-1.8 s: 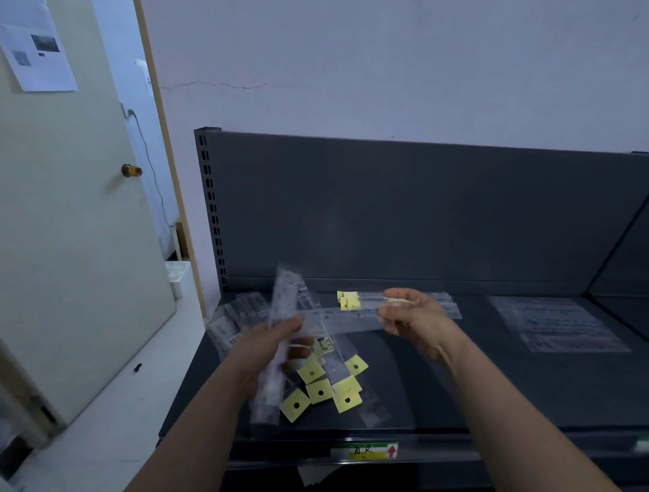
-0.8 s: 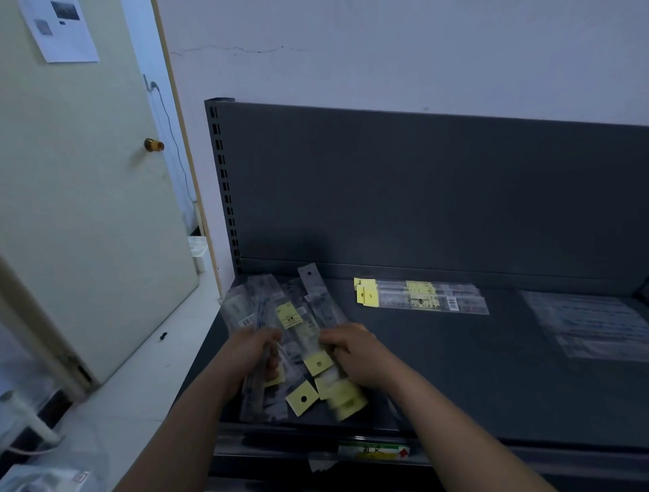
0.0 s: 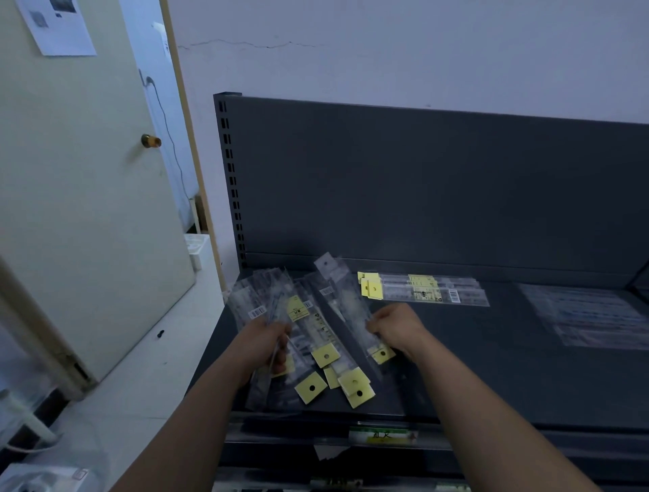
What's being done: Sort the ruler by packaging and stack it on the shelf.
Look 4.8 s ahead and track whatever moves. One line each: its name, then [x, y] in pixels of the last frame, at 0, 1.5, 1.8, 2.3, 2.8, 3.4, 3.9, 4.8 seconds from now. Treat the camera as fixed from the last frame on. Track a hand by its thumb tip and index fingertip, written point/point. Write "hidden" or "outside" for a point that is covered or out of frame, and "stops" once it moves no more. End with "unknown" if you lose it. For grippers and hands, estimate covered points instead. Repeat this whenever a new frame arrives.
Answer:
bundle of clear-packaged rulers: [264, 357] [270, 354] [275, 355] [296, 348] [310, 335] [285, 341] [267, 323] [261, 336]
pair of rulers in clear sleeves: [347, 296] [380, 324] [369, 326] [385, 313] [385, 295] [379, 277] [332, 287] hidden
left hand: [283, 333]/[292, 334] [286, 330]/[296, 332] [287, 330]/[298, 336] [331, 336]/[321, 331] [344, 330]/[336, 326] [314, 326]/[316, 319] [285, 289]/[274, 289] [264, 313]/[264, 314]
right hand: [370, 330]/[374, 334] [393, 344]/[400, 358] [373, 367]/[395, 352] [390, 341]/[393, 342] [390, 316]/[387, 323] [386, 299]/[389, 296] [348, 314]/[347, 309] [333, 329]/[330, 317]

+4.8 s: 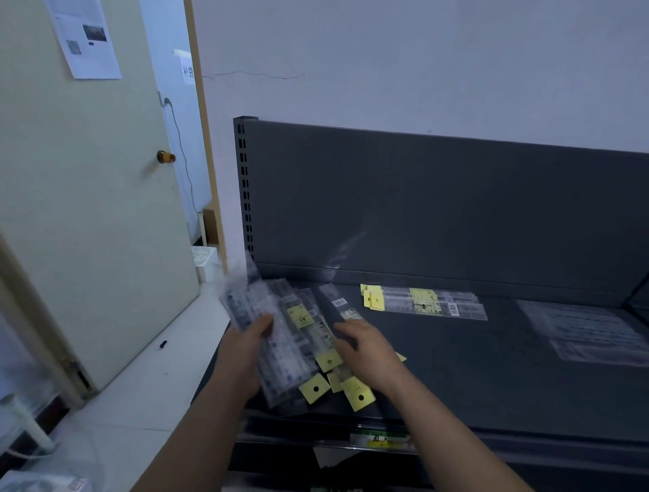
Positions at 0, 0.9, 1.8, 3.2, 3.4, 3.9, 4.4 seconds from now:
bundle of clear-packaged rulers: [269, 340] [240, 363] [238, 363] [263, 359] [230, 368] [244, 363] [246, 382]
left hand: [272, 318]/[272, 319] [244, 353]/[255, 350] [242, 352]/[254, 349] [283, 347]/[285, 344] [247, 351]/[255, 357] [263, 349]/[269, 348] [278, 373]/[275, 377]
right hand: [337, 336]/[334, 324] [308, 336]/[329, 337] [316, 337]/[324, 333] [304, 320]/[306, 311] [309, 376]/[317, 355] [343, 363]/[337, 360] [303, 337]/[302, 311]

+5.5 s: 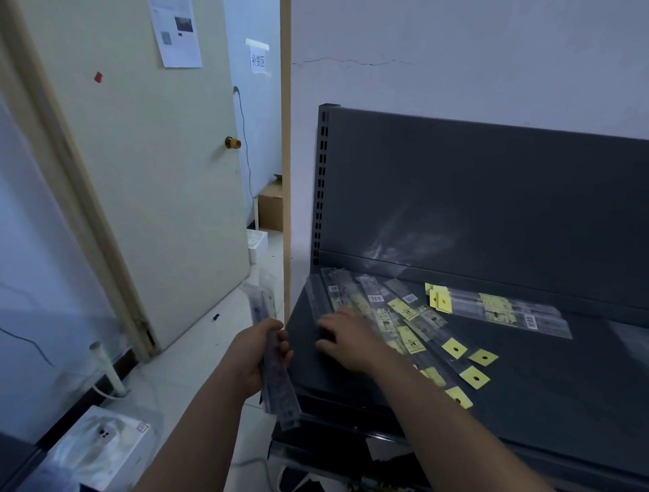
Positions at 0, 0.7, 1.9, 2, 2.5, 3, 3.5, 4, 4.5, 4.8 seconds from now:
bundle of clear-packaged rulers: [272, 355] [258, 340] [346, 342] [344, 348] [321, 360] [315, 354] [306, 345] [308, 344] [349, 313] [364, 307]
ruler in clear sleeve: [318, 302] [286, 340] [362, 348] [360, 338] hidden hidden hidden hidden hidden hidden
ruler in clear sleeve: hidden hidden hidden hidden hidden [368, 289] [352, 300] [359, 292] [362, 310] [386, 289]
pile of yellow-tagged rulers: [411, 335] [411, 335] [411, 335] [411, 335] [429, 339] [420, 335] [421, 325] [435, 341] stops
left hand: [286, 326]/[285, 329] [282, 330]/[274, 327] [371, 321]/[373, 327] [372, 326]/[373, 329] [332, 333]/[334, 323] [326, 332]/[331, 319] [318, 321]/[323, 312] [317, 321]/[322, 315] [355, 285]/[361, 284] [376, 284]/[381, 281]
right hand: [316, 340]/[322, 332] [309, 355]/[298, 353] [386, 300]/[387, 285] [377, 302]/[381, 287] [373, 316]/[383, 311] [386, 302]/[392, 310] [353, 314]/[364, 313] [375, 308]/[374, 315] [378, 318]/[382, 332] [400, 316]/[402, 323]

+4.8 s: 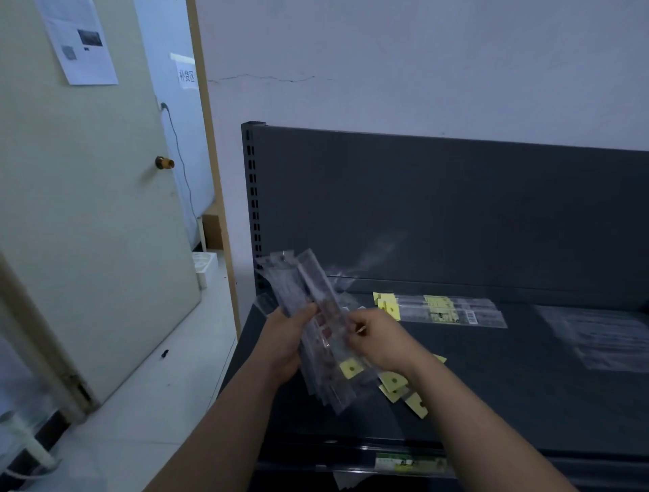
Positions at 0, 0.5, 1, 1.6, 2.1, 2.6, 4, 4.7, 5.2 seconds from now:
bundle of clear-packaged rulers: [309, 333] [352, 358] [363, 358] [393, 319] [489, 362] [521, 387] outside outside outside
ruler in clear sleeve: [331, 309] [348, 354] hidden hidden hidden hidden hidden hidden hidden
left hand: [319, 306]/[325, 302] [354, 316]/[368, 329] [360, 335]/[365, 326] [391, 285]/[397, 298] [471, 370]/[447, 318] [474, 392]/[457, 367] [602, 381]/[590, 362] outside/[621, 347] outside/[612, 360]
right hand: [348, 335]/[350, 343] [367, 307]/[352, 304] [357, 323]/[346, 309] [387, 344]/[379, 347] [525, 389]/[505, 363] [539, 409]/[542, 380] outside outside/[643, 344] outside

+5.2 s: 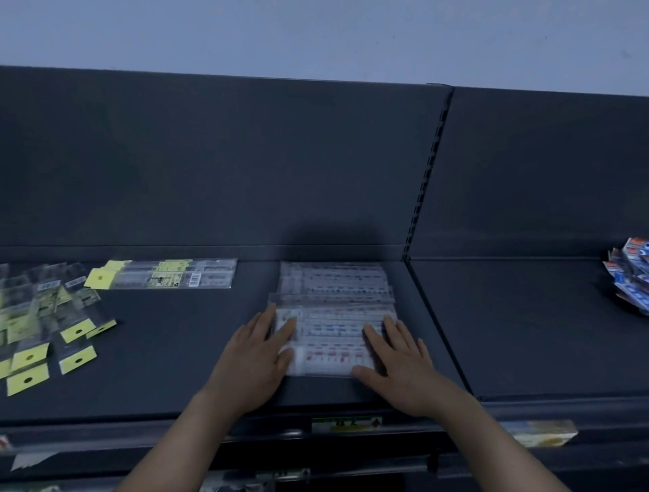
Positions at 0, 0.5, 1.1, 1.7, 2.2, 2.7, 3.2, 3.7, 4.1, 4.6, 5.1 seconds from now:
bundle of clear-packaged rulers: [333, 340] [338, 342] [341, 348] [338, 362] [335, 361] [339, 361] [332, 364] [343, 343] stops
left hand: [294, 346]/[294, 313] [285, 314]/[292, 298] [284, 285]/[275, 265] [322, 303]/[309, 275] [327, 341]/[315, 304] [314, 333]/[297, 297] [282, 303]/[263, 281] [56, 310]/[58, 303] outside outside outside
right hand: [355, 364]/[368, 318] [383, 309]/[391, 290] [379, 283]/[387, 263] [340, 298]/[349, 273] [340, 325]/[358, 292] [358, 325]/[382, 294] [328, 301]/[355, 272] [112, 323]/[136, 292] [11, 338]/[24, 324] outside/[15, 321] outside

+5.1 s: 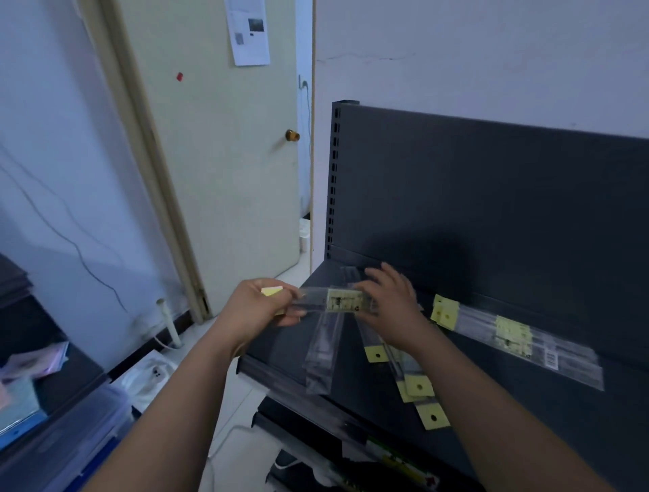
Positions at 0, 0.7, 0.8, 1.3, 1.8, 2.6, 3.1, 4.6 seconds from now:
yellow-tagged packaged ruler: [322, 299] [324, 328] [323, 326] [308, 313] [317, 316] [326, 297] [332, 311] [333, 321]
yellow-tagged packaged ruler: [362, 311] [358, 307] [359, 304] [370, 285] [340, 318] [328, 298] [334, 310] [335, 321]
yellow-tagged packaged ruler: hidden hidden hidden hidden hidden [401, 311] [350, 302] [338, 319]
left hand: [291, 295]/[298, 298] [311, 302]/[318, 307] [314, 299]/[321, 304] [316, 278]/[328, 297] [344, 319]/[343, 318] [342, 258]/[354, 284] [362, 315]/[366, 314] [372, 306]/[384, 329]
right hand: [357, 310]/[353, 284] [367, 325]/[370, 323] [371, 324]/[370, 322] [387, 307]/[382, 304] [403, 306]/[401, 287] [428, 339]/[423, 339] [398, 312]/[422, 299] [422, 310]/[449, 290]

